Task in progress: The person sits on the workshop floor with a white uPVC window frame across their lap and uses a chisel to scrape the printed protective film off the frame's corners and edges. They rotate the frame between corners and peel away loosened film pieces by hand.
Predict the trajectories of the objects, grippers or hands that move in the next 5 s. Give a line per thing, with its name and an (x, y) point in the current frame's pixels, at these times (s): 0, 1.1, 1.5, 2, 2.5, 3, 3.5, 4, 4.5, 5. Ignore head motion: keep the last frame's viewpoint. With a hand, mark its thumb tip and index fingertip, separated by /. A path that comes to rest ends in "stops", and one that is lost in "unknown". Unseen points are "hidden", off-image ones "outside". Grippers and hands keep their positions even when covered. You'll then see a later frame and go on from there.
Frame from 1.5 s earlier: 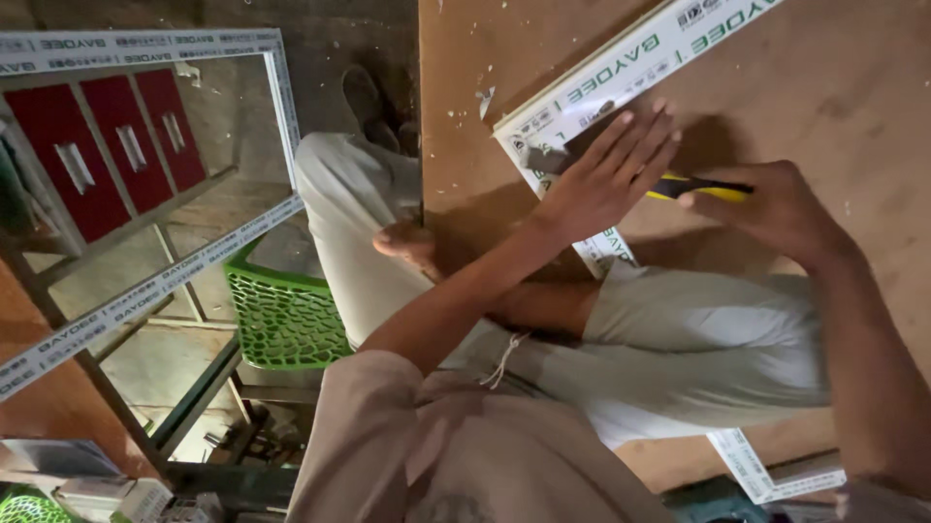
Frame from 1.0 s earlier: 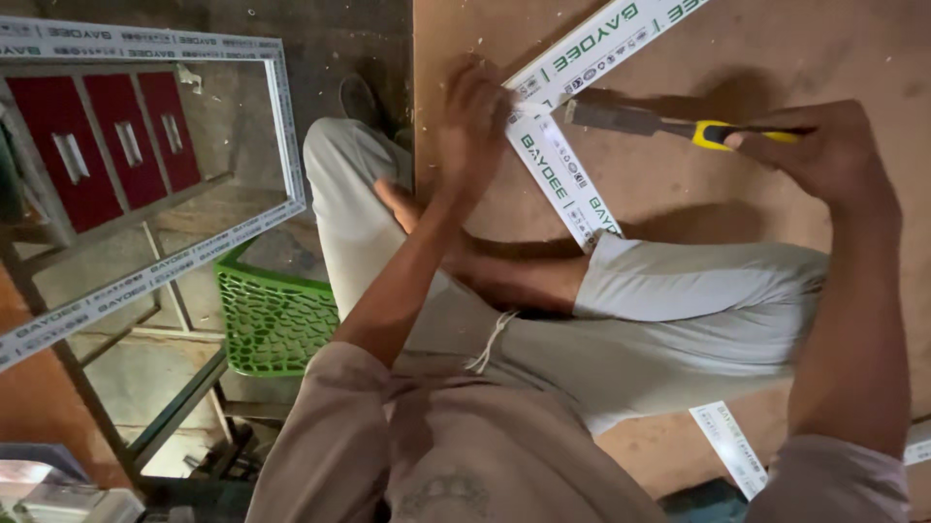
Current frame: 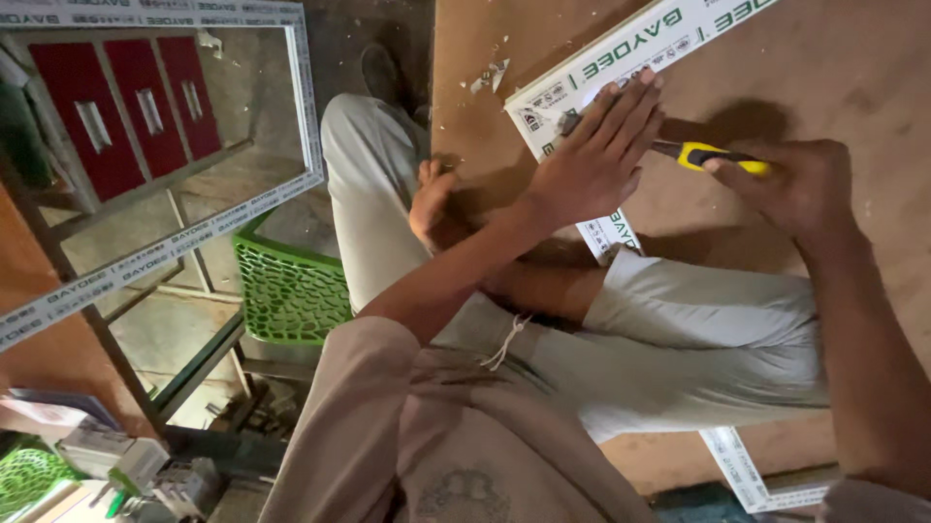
chisel with yellow and black handle: (678, 150) (654, 136) (681, 157) (637, 142) (665, 151) (657, 140) (602, 122) (677, 123) (669, 127) (716, 95)
left hand: (635, 165)/(652, 103) (645, 148)/(669, 96) (646, 155)/(680, 111) (648, 157)/(644, 114) (654, 147)/(660, 103) (652, 149)/(659, 96) (635, 116)/(623, 48) (660, 130)/(686, 73) (651, 123)/(660, 87) (640, 112)/(627, 45)
right hand: (710, 167)/(737, 153) (672, 160)/(697, 129) (720, 182)/(748, 162) (659, 170)/(689, 147) (691, 176)/(719, 155) (673, 159)/(700, 141) (599, 121)/(615, 100) (705, 140)/(737, 115) (687, 144)/(721, 123) (751, 121)/(792, 100)

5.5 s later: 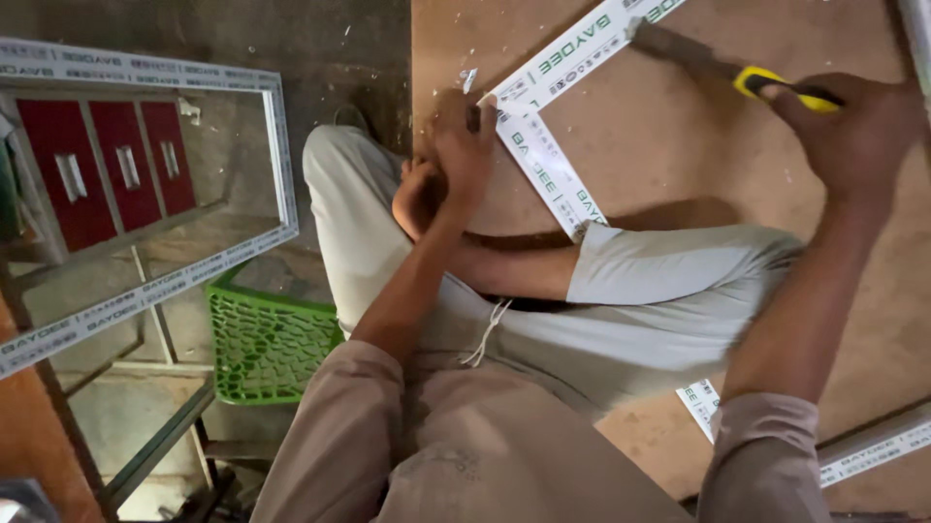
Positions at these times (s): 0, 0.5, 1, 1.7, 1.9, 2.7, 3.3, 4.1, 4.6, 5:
chisel with yellow and black handle: (735, 73) (816, 39) outside hidden hidden (742, 414) (762, 221) (689, 207) (689, 208) (661, 199)
white uPVC window frame with printed film: (575, 51) (655, 13) outside outside outside outside (750, 124) stops
left hand: (498, 96)/(480, 95) (534, 72)/(511, 81) (521, 236)/(494, 226) (699, 157)/(658, 140) (700, 192)/(668, 178) (649, 251)/(654, 243) (655, 256)/(686, 232) (659, 196)/(695, 164) (650, 205)/(688, 167) (664, 202)/(687, 158)
right hand: (776, 99)/(802, 90) (839, 19)/(857, 50) outside (690, 315)/(695, 314) (735, 333)/(746, 330) (763, 379)/(772, 368) (794, 247)/(798, 249) (720, 227)/(733, 223) (703, 219)/(719, 207) (683, 218)/(695, 196)

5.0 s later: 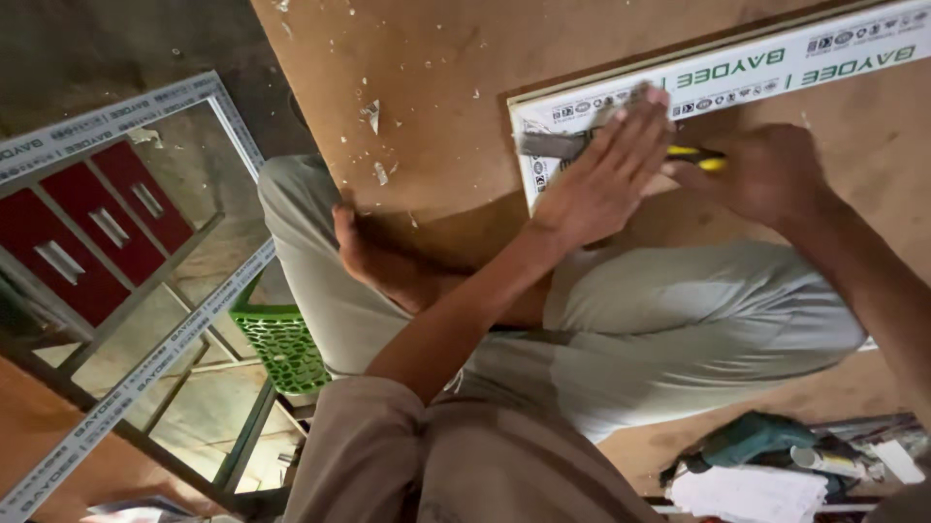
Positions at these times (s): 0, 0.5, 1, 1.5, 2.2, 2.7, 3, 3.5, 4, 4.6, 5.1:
chisel with yellow and black handle: (647, 153) (695, 151) (678, 160) (667, 153) (686, 160) (669, 174) (653, 180) (632, 186) (616, 177) (640, 176) (633, 177)
left hand: (644, 172)/(667, 112) (640, 174)/(679, 121) (634, 166)/(667, 114) (644, 173)/(680, 117) (639, 172)/(671, 119) (634, 169)/(662, 120) (632, 171)/(658, 120) (628, 169)/(651, 121) (626, 170)/(640, 117) (637, 161)/(657, 113) (638, 169)/(644, 119)
right hand: (676, 175)/(691, 140) (713, 163)/(749, 145) (693, 174)/(717, 157) (694, 177)/(720, 151) (718, 175)/(745, 164) (696, 189)/(719, 181) (681, 194)/(700, 185) (655, 201)/(675, 194) (632, 198)/(654, 188) (669, 194)/(687, 189) (652, 199)/(671, 192)

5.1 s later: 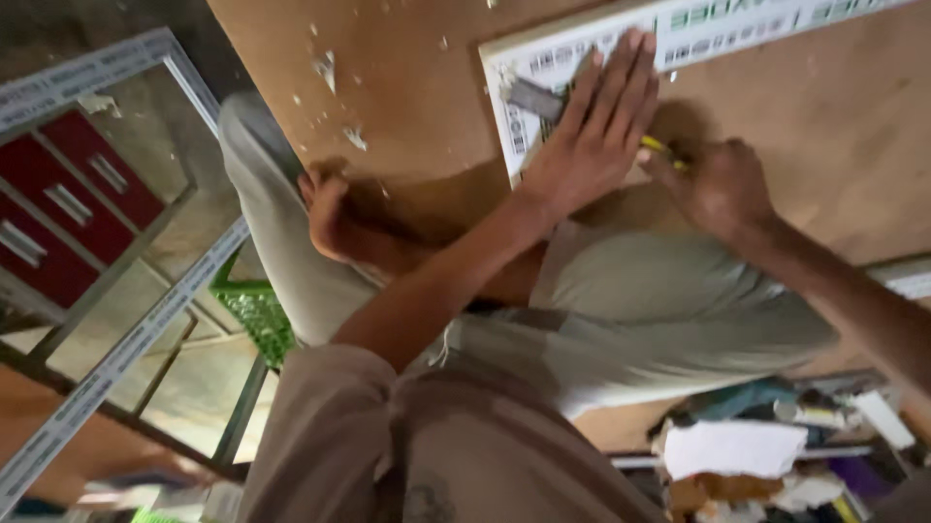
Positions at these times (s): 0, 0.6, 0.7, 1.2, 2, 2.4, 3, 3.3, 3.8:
chisel with yellow and black handle: (623, 135) (606, 107) (640, 132) (708, 85) (699, 110) (694, 113) (667, 102) (680, 99) (729, 117)
left hand: (628, 125)/(635, 67) (635, 131)/(633, 60) (640, 155)/(656, 103) (549, 109)/(498, 38) (483, 71)/(484, 38) (519, 53)/(506, 42) (561, 156)/(560, 131) (557, 154)/(558, 128) (536, 164)/(545, 118)
right hand: (643, 159)/(664, 151) (633, 143)/(651, 140) (669, 163)/(698, 164) (745, 131)/(790, 147) (741, 135)/(776, 130) (731, 134)/(771, 133) (706, 135)/(757, 135) (713, 134)/(767, 135) (764, 145)/(803, 137)

